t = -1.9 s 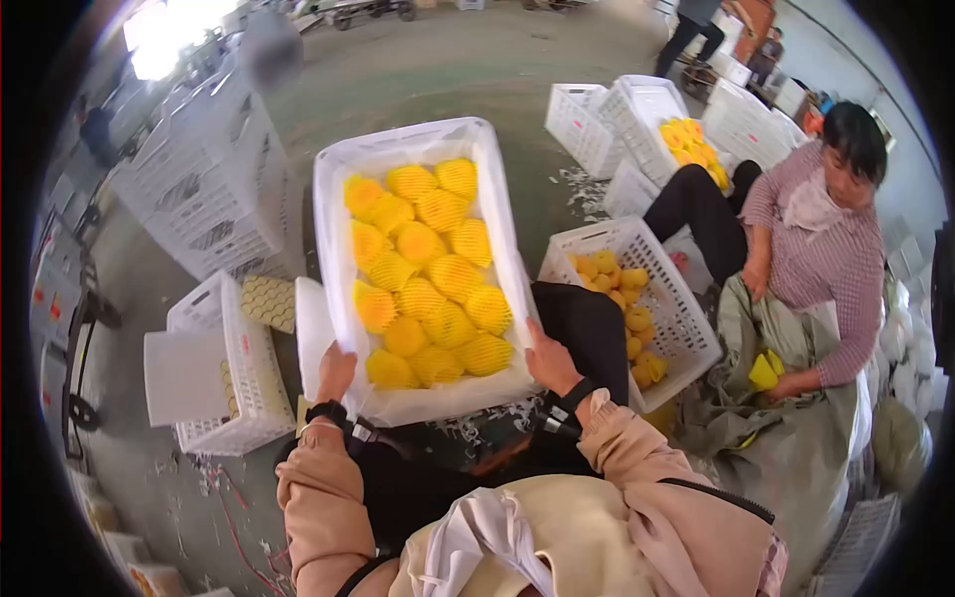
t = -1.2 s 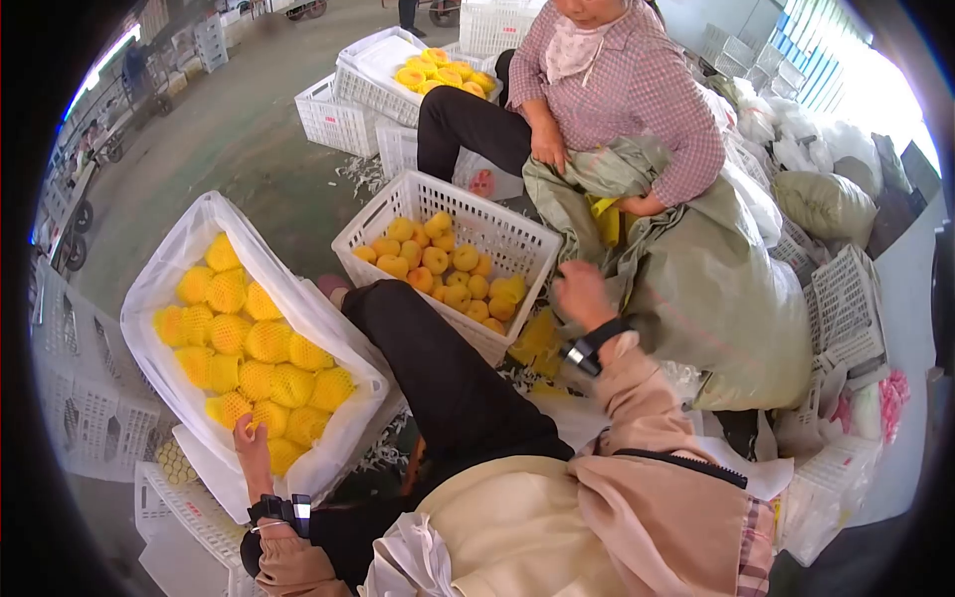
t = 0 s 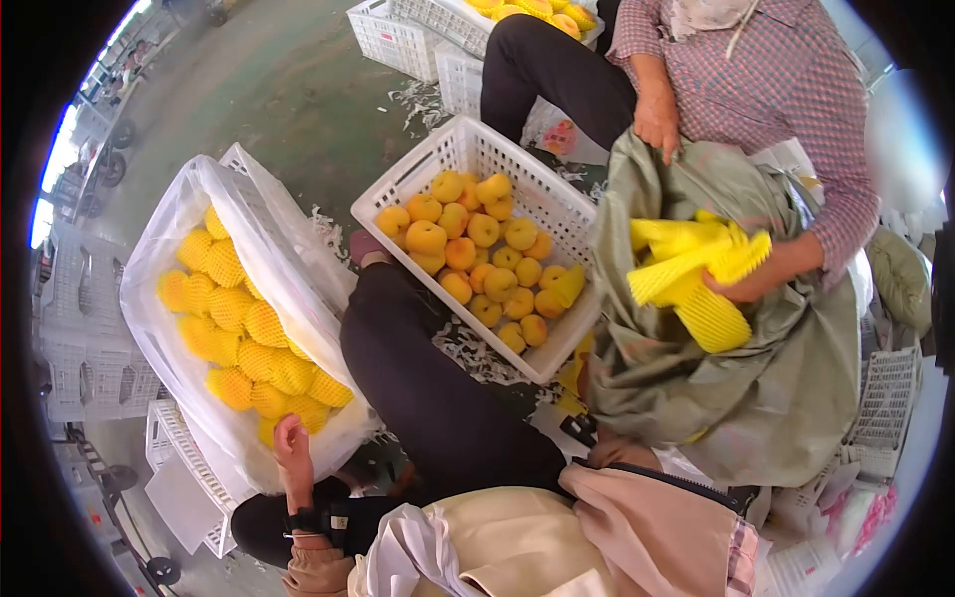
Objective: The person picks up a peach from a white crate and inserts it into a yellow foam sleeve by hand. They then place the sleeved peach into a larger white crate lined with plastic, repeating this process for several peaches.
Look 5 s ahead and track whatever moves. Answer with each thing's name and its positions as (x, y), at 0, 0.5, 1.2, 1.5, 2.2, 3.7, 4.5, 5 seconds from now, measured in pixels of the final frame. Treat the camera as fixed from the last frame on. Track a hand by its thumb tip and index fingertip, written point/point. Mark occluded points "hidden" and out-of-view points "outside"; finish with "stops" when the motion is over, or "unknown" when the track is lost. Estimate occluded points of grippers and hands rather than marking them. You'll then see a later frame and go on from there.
yellow foam net sleeve: (554, 365) (427, 414) (324, 452) (306, 449) (302, 451) (314, 408) (260, 447) (267, 465)
yellow peach: hidden hidden hidden hidden hidden (485, 247) (275, 462) (283, 489)
left hand: (300, 431)/(296, 421) (374, 478)/(349, 445) (307, 481)/(305, 462) (307, 486)/(298, 475) (280, 513)/(263, 471) (272, 434)/(295, 397) (250, 495)/(255, 455) (274, 524)/(264, 475)
right hand: (587, 404)/(591, 388) (456, 458)/(442, 464) (348, 478)/(341, 456) (337, 447)/(326, 426) (325, 470)/(319, 445) (479, 255)/(485, 245) (284, 489)/(255, 477) (269, 524)/(242, 488)

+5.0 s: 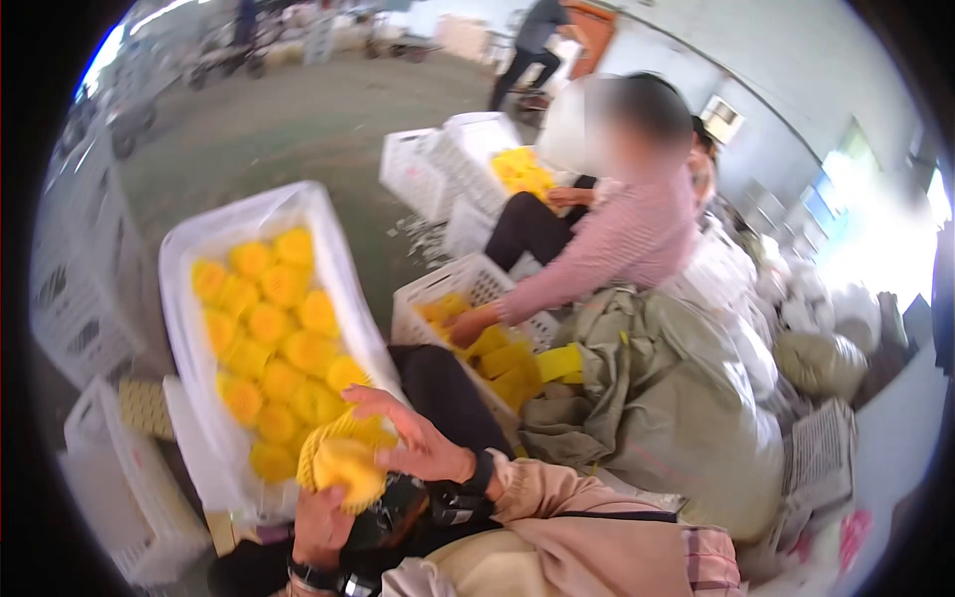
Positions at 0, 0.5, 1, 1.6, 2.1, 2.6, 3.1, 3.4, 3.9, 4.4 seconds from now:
yellow foam net sleeve: (331, 445) (392, 498) (327, 450) (334, 442) (305, 397) (289, 461) stops
yellow peach: (348, 469) (369, 525) (324, 454) (335, 446) (307, 400) (289, 461) stops
yellow foam net sleeve: hidden hidden hidden hidden hidden hidden hidden (499, 375) (506, 380) (411, 363)
left hand: (347, 492)/(338, 446) (352, 541)/(356, 486) (342, 473)/(306, 433) (323, 468)/(296, 432) (333, 498)/(324, 482) (333, 506)/(335, 504) (329, 488)/(318, 475) (298, 456)/(281, 430) (292, 451)/(279, 430) (361, 427)/(339, 394)
right hand: (367, 474)/(347, 431) (376, 472)/(344, 458) (357, 479)/(358, 472) (349, 433)/(327, 428) (308, 393)/(300, 377) (290, 467)/(286, 438) (332, 372)/(327, 361) (501, 328)/(497, 329) (489, 393)/(488, 383) (435, 365)/(433, 350)

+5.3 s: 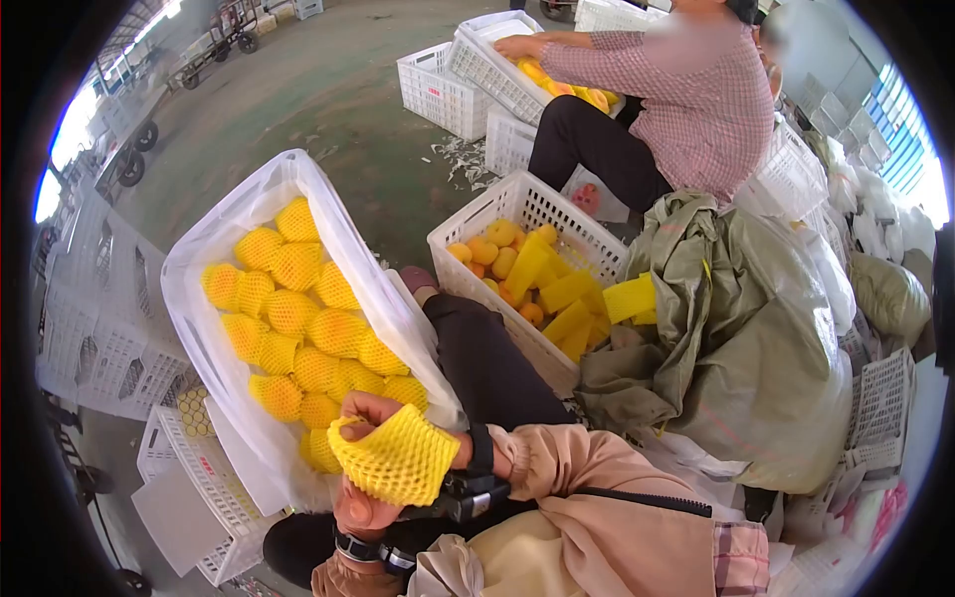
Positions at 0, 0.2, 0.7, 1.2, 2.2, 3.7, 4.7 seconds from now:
yellow foam net sleeve: (395, 455) (401, 486) (359, 404) (365, 397) (352, 464) (291, 427) (288, 438)
yellow peach: hidden hidden hidden (462, 247) (345, 507) (296, 430) (287, 438)
left hand: (343, 482)/(358, 424) (349, 494)/(364, 450) (318, 402)/(343, 379) (326, 402)/(353, 382) (337, 525)/(343, 465) (327, 465)/(307, 444) (298, 470)/(281, 451)
right hand: (349, 432)/(353, 434) (374, 356)/(377, 352) (462, 254)/(450, 242) (461, 250)/(460, 243) (367, 455)/(346, 434) (293, 422)/(286, 403) (295, 442)/(293, 412)

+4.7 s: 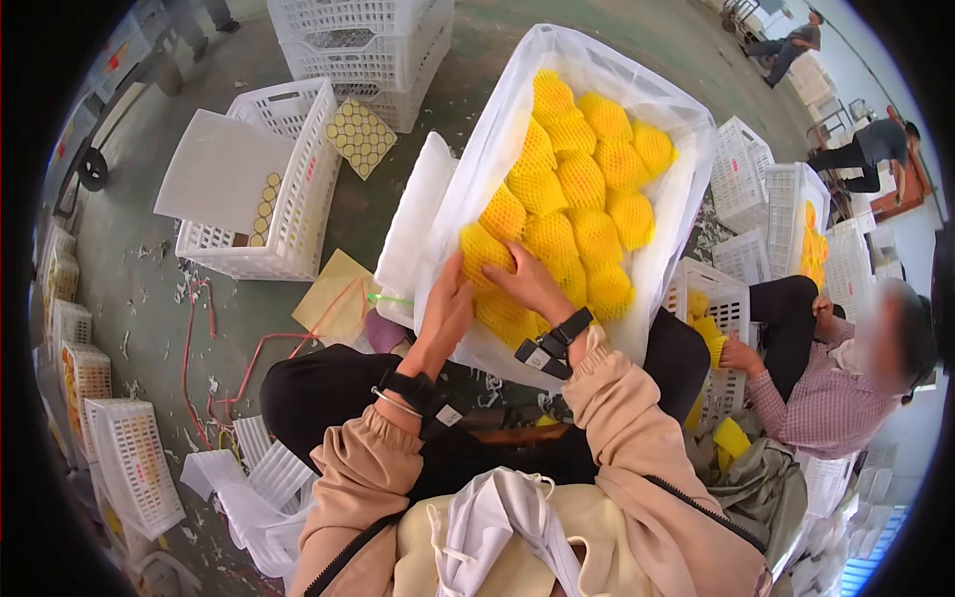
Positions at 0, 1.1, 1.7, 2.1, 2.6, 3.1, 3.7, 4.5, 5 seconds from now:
yellow foam net sleeve: hidden hidden hidden (739, 361) (640, 405) (671, 412) (599, 281) (598, 279) (632, 303)
yellow peach: hidden hidden hidden hidden hidden hidden (695, 324) (660, 342) (723, 331)
left hand: (466, 286)/(461, 254) (505, 318)/(525, 268) (560, 353)/(566, 319) (618, 370)/(630, 334) (630, 395)/(632, 385) (668, 415)/(692, 385) (575, 258)/(597, 260) (583, 252)/(598, 261) (617, 288)/(621, 287)
right hand: (490, 265)/(504, 240) (690, 384)/(685, 385) (662, 397)/(661, 390) (742, 362)/(748, 350) (657, 365)/(618, 346) (661, 351)/(651, 357) (699, 339)/(709, 336) (664, 342)/(661, 344) (728, 337)/(724, 329)

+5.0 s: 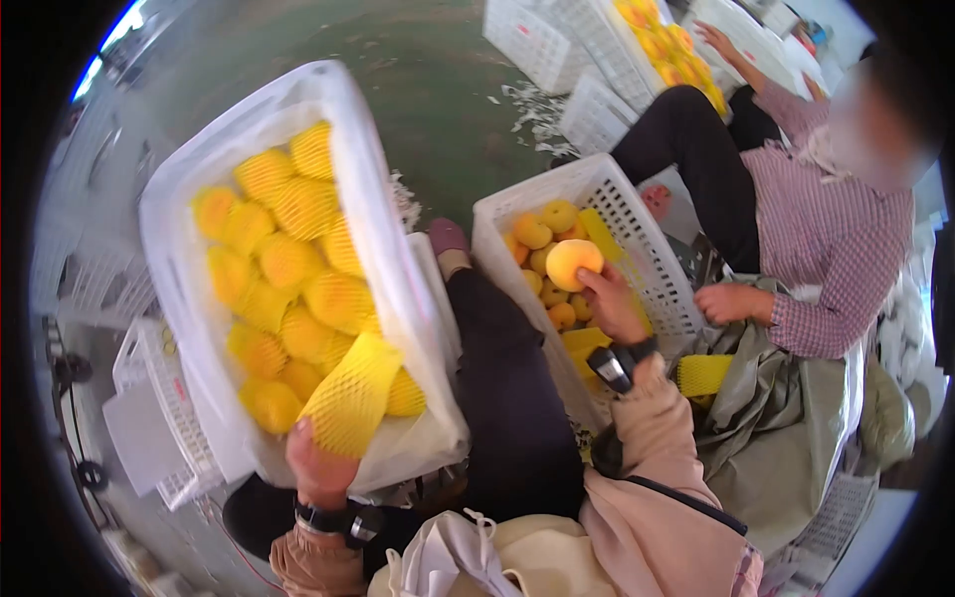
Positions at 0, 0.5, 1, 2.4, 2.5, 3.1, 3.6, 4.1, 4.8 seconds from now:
yellow foam net sleeve: (352, 396) (319, 449) (312, 545) (302, 482) (303, 445) (361, 421) (358, 421) (370, 419) (370, 419)
yellow peach: (573, 264) (350, 475) (310, 561) (307, 482) (307, 447) (361, 420) (358, 421) (370, 419) (370, 419)
yellow foam net sleeve: hidden hidden hidden hidden hidden hidden hidden (595, 379) (595, 339)
left hand: (301, 420)/(334, 385) (353, 485)/(371, 489) (305, 573)/(302, 528) (303, 498)/(278, 461) (265, 491)/(248, 460) (270, 482)/(265, 460) (290, 474)/(283, 451) (316, 473)/(310, 450) (354, 450)/(352, 427)
right hand: (583, 270)/(577, 256) (359, 485)/(339, 451) (297, 522)/(278, 465) (310, 482)/(295, 448) (307, 444)/(304, 399) (361, 428)/(350, 385) (361, 429)/(355, 384) (616, 327)/(619, 312) (613, 343)/(613, 336)

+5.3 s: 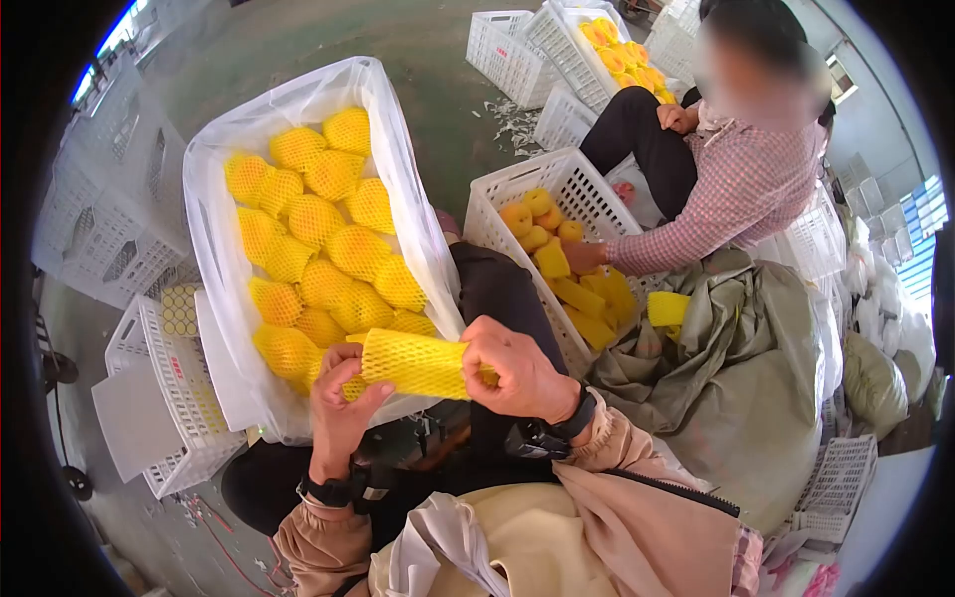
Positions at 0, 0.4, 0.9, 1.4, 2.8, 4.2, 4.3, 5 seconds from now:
yellow foam net sleeve: (422, 364) (413, 426) (416, 407) (356, 342) (385, 330) (397, 430) (359, 391) (364, 303)
yellow peach: hidden hidden hidden hidden (549, 233) (359, 487) (343, 438) (375, 302)
left hand: (387, 383)/(378, 362) (384, 411)/(389, 390) (362, 427)/(408, 381) (321, 337)/(350, 314) (348, 314)/(376, 297) (341, 506)/(367, 433) (350, 461)/(353, 401) (273, 409)/(256, 372)
right hand: (468, 371)/(477, 367) (404, 393)/(385, 382) (376, 354)/(371, 362) (586, 248)/(581, 251) (567, 231)/(552, 226) (387, 443)/(362, 406) (383, 379)/(382, 369) (376, 280)/(377, 258)

